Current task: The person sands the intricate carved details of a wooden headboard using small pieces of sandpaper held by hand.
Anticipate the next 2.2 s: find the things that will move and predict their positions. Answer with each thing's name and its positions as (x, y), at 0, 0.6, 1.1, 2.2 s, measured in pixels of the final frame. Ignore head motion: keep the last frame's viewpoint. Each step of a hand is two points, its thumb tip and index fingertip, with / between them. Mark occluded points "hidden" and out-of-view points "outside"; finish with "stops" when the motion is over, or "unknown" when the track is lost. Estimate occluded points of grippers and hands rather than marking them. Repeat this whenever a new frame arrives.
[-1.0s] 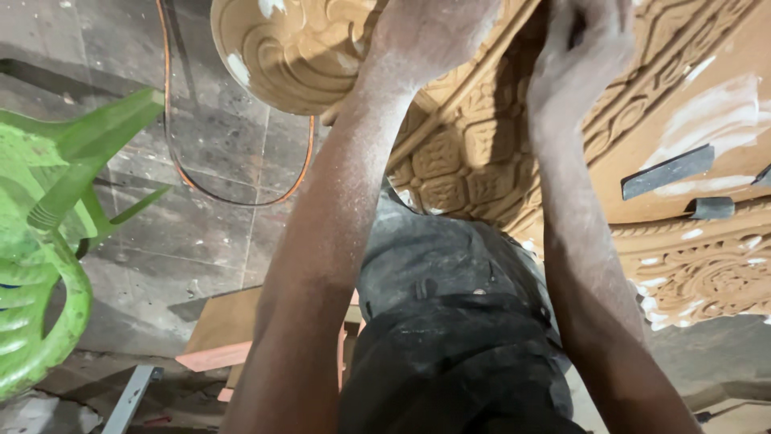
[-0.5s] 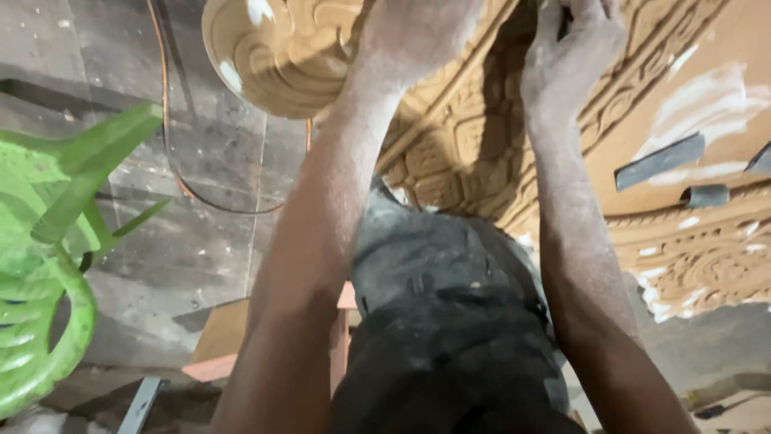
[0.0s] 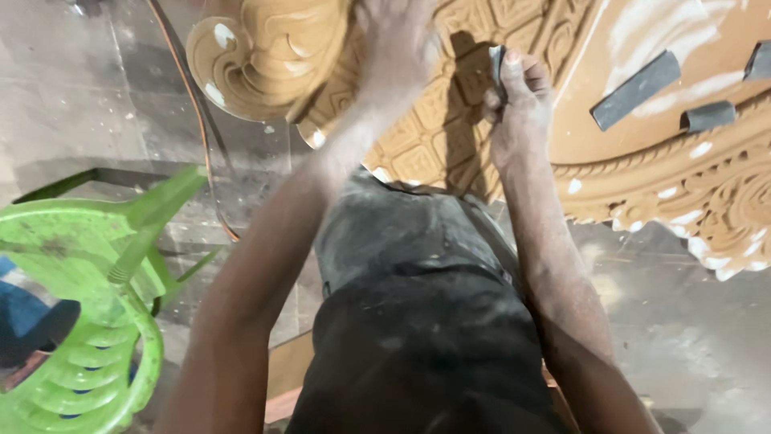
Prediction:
small folded gray sandpaper piece: (496, 69) (505, 96) (509, 97) outside
left hand: (458, 48)/(452, 24) (499, 97)/(498, 64) (520, 99)/(517, 91) outside
right hand: (513, 54)/(507, 64) (507, 112)/(516, 102) (510, 112)/(522, 96) outside

